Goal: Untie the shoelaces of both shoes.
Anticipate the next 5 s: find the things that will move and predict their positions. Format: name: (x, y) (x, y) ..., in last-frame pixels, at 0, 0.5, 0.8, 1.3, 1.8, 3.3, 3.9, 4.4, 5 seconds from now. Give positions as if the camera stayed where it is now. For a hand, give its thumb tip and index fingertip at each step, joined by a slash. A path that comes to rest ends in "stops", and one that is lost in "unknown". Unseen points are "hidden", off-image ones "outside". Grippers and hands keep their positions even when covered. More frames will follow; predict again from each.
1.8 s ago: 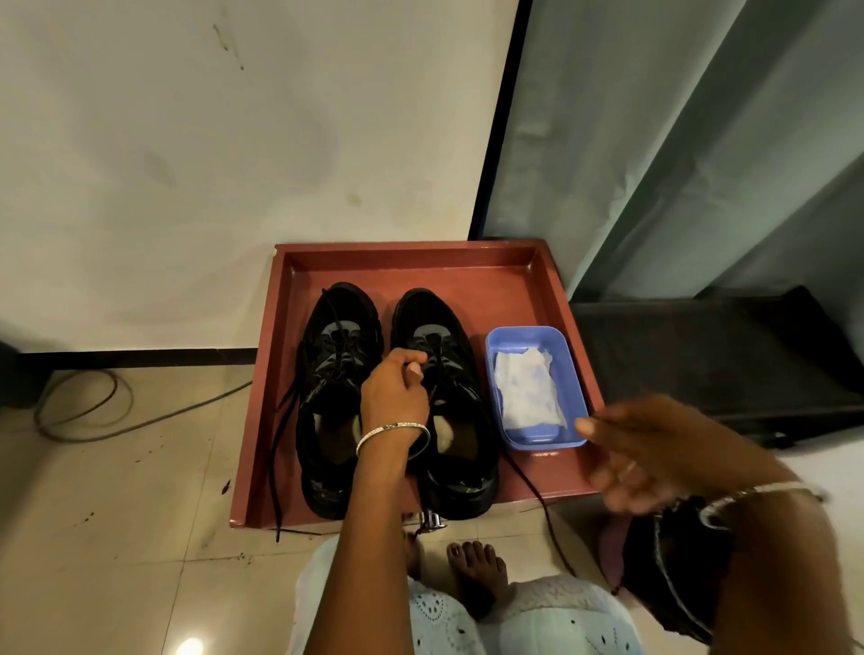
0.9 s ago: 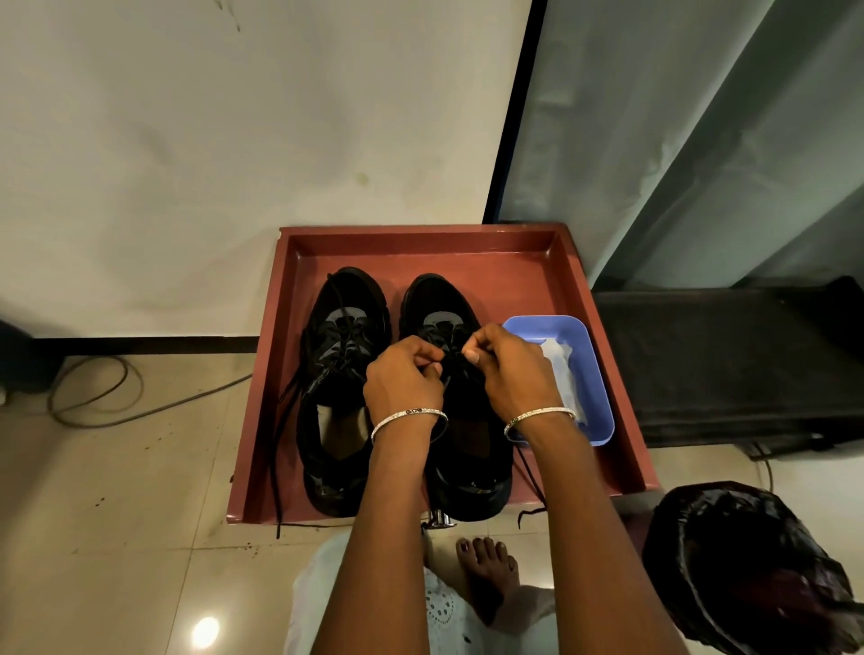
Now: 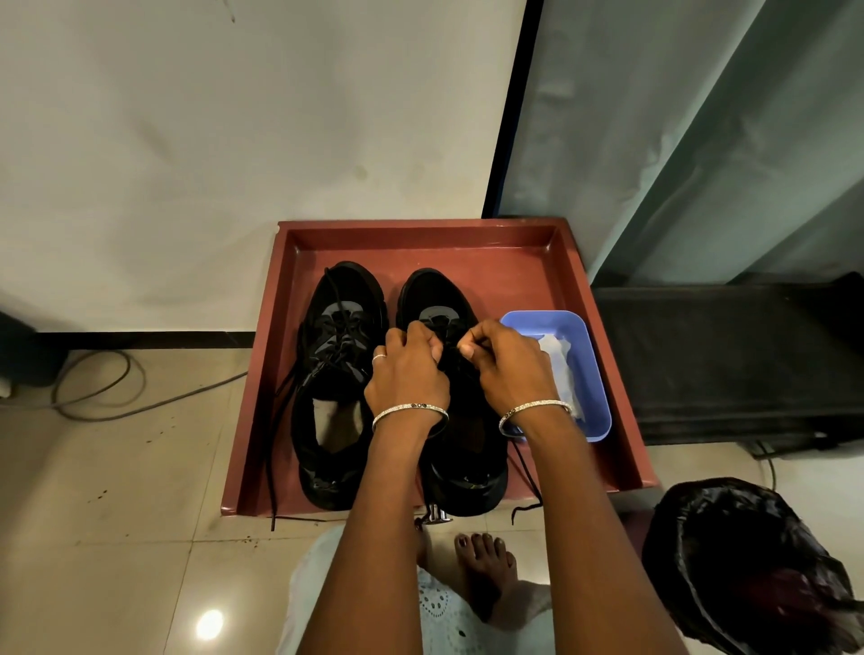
left hand: (421, 360)/(427, 340) (416, 351)/(430, 343) (424, 365)/(419, 350) (432, 368)/(422, 352) (438, 369)/(422, 351) (427, 356)/(438, 352) (415, 349)/(420, 336) (435, 354)/(429, 342) (438, 379)/(428, 356)
right hand: (474, 344)/(464, 349) (472, 360)/(471, 350) (465, 367)/(460, 355) (478, 364)/(470, 353) (475, 351)/(474, 356) (471, 356)/(469, 355) (474, 354)/(471, 353) (484, 358)/(482, 363) (504, 373)/(508, 393)

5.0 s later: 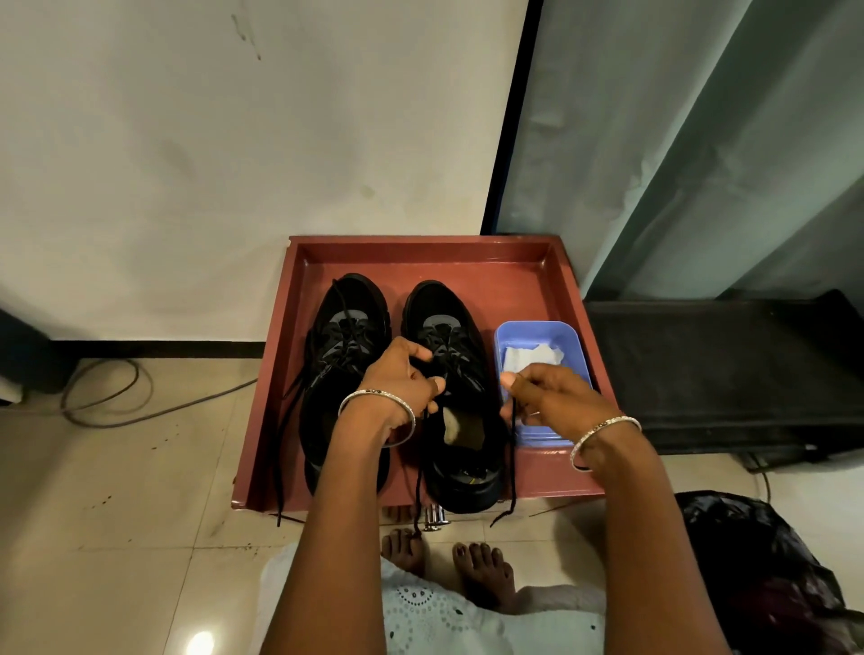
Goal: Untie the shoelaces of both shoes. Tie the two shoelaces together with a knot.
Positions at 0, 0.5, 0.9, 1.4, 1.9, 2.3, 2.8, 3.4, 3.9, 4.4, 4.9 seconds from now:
black lace-up sneaker: (454, 396) (455, 401) (455, 406) (455, 408) (456, 414) (451, 417) (457, 401) (466, 490) outside outside outside
left hand: (438, 384)/(429, 361) (502, 402)/(456, 344) (493, 414)/(454, 348) (489, 405)/(436, 346) (409, 325)/(433, 368) outside/(445, 55) outside unknown
right hand: (500, 376)/(503, 395) (577, 249)/(560, 229) (600, 109)/(603, 3) (586, 151)/(557, 122) (431, 424)/(474, 402) (432, 419)/(473, 388) (438, 411)/(473, 382) (509, 402)/(498, 377) unknown

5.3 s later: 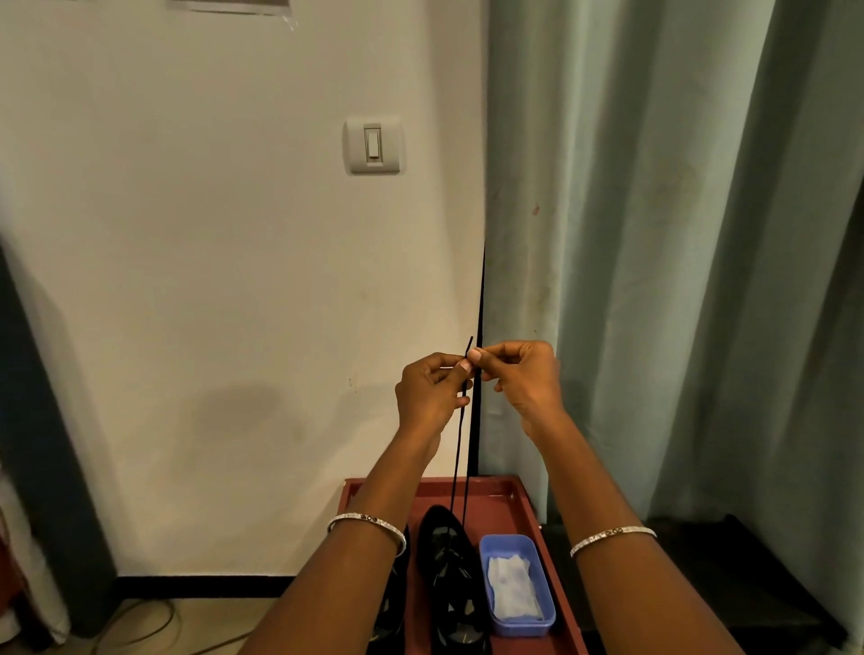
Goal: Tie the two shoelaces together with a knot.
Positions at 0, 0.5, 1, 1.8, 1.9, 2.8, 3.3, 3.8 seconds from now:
left hand: (468, 360)/(467, 362) (467, 355)/(467, 360) (478, 379)/(482, 371) (471, 377)/(464, 378) (476, 385)/(473, 385) (460, 393)/(458, 386) (445, 383)/(440, 382) (411, 404)/(420, 408)
right hand: (473, 349)/(474, 352) (469, 346)/(470, 348) (476, 369)/(470, 371) (475, 368)/(464, 384) (477, 369)/(467, 388) (459, 402)/(469, 394) (475, 390)/(471, 395) (520, 406)/(517, 409)

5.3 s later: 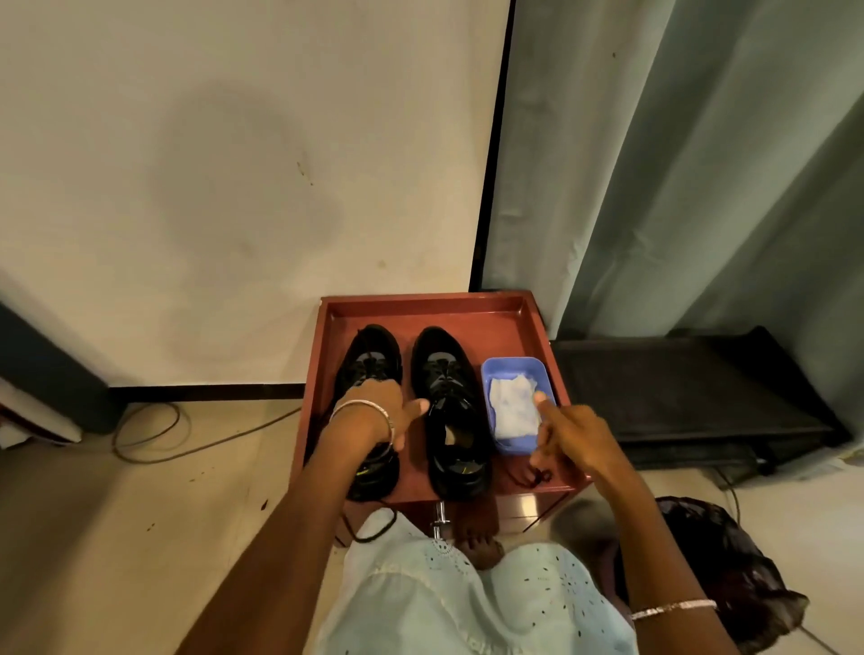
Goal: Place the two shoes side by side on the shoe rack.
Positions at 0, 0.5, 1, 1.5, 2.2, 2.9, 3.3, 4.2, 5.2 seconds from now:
left hand: (426, 402)/(394, 442) (431, 398)/(433, 402) (426, 396)/(429, 400) (418, 399)/(424, 402) (439, 381)/(440, 400) (424, 365)/(434, 372) (438, 367)/(449, 363) (459, 376)/(453, 371) (450, 384)/(451, 382)
right hand: (536, 402)/(541, 443) (467, 400)/(465, 401) (462, 396)/(469, 401) (472, 394)/(476, 400) (477, 384)/(475, 402) (483, 362)/(473, 363) (474, 363)/(464, 354) (459, 378)/(453, 375) (457, 361)/(461, 362)

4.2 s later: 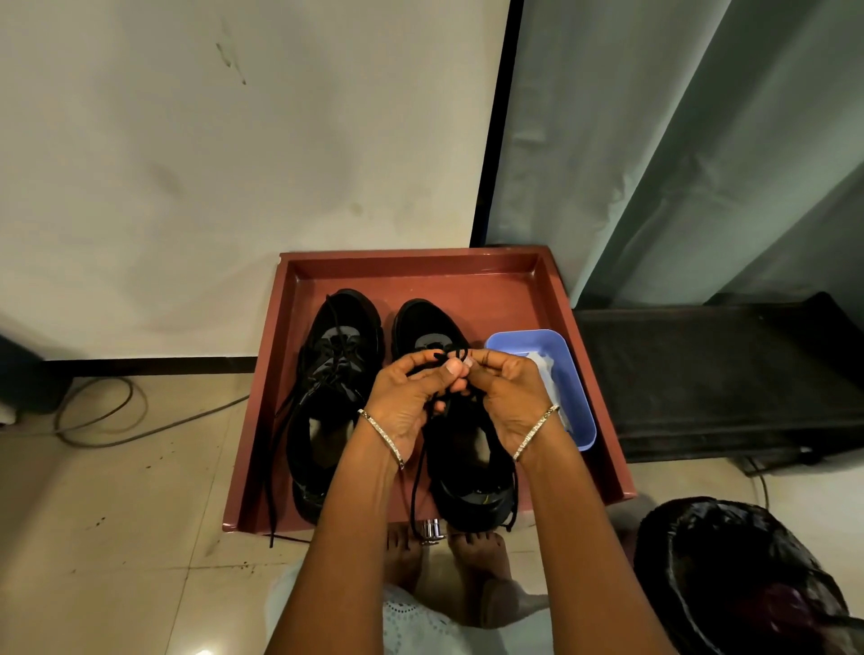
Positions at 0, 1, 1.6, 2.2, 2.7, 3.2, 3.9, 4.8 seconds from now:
black lace-up sneaker: (335, 404) (335, 404) (335, 404) (335, 404) (335, 404) (335, 404) (333, 407) (374, 412)
left hand: (457, 364)/(449, 355) (445, 373)/(447, 371) (447, 358)/(448, 366) (415, 365)/(423, 374) (406, 362)/(407, 370) (453, 407)/(429, 401) (371, 373)/(370, 374) (323, 407)/(337, 399)
right hand: (458, 365)/(450, 361) (455, 341)/(460, 343) (450, 390)/(455, 398) (495, 373)/(513, 386) (503, 392)/(518, 398) (474, 421)/(491, 393) (465, 370)/(465, 351) (405, 419)/(402, 401)

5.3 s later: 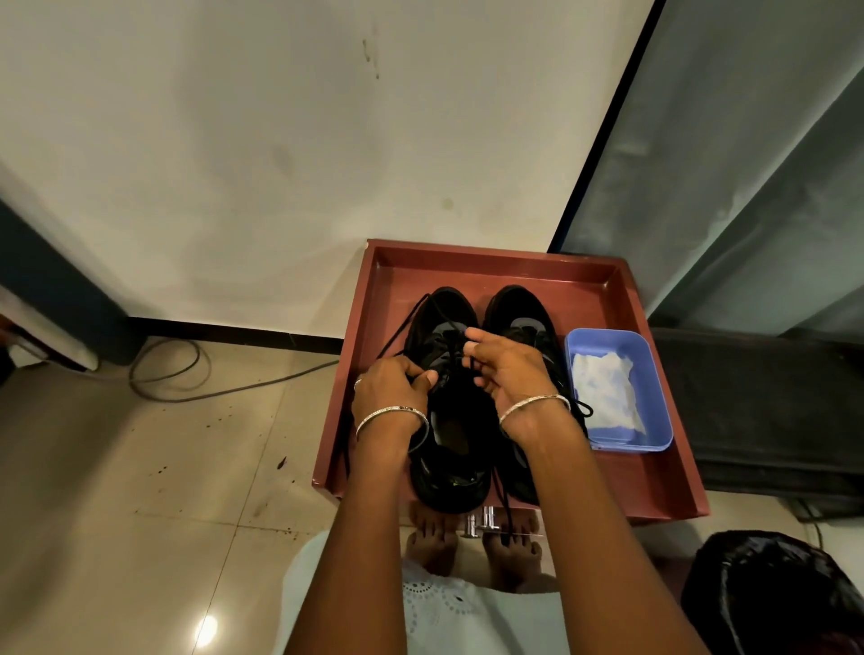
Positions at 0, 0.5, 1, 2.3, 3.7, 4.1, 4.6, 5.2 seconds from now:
left hand: (431, 368)/(424, 380) (435, 351)/(411, 385) (421, 356)/(409, 365) (439, 368)/(438, 359) (429, 363)/(437, 355) (430, 384)/(431, 364) (429, 375)/(433, 364) (430, 382)/(436, 366)
right hand: (465, 345)/(465, 334) (653, 288)/(611, 270) (599, 369)/(609, 386) (474, 360)/(464, 364) (477, 372)/(478, 365) (464, 375)/(464, 373) stops

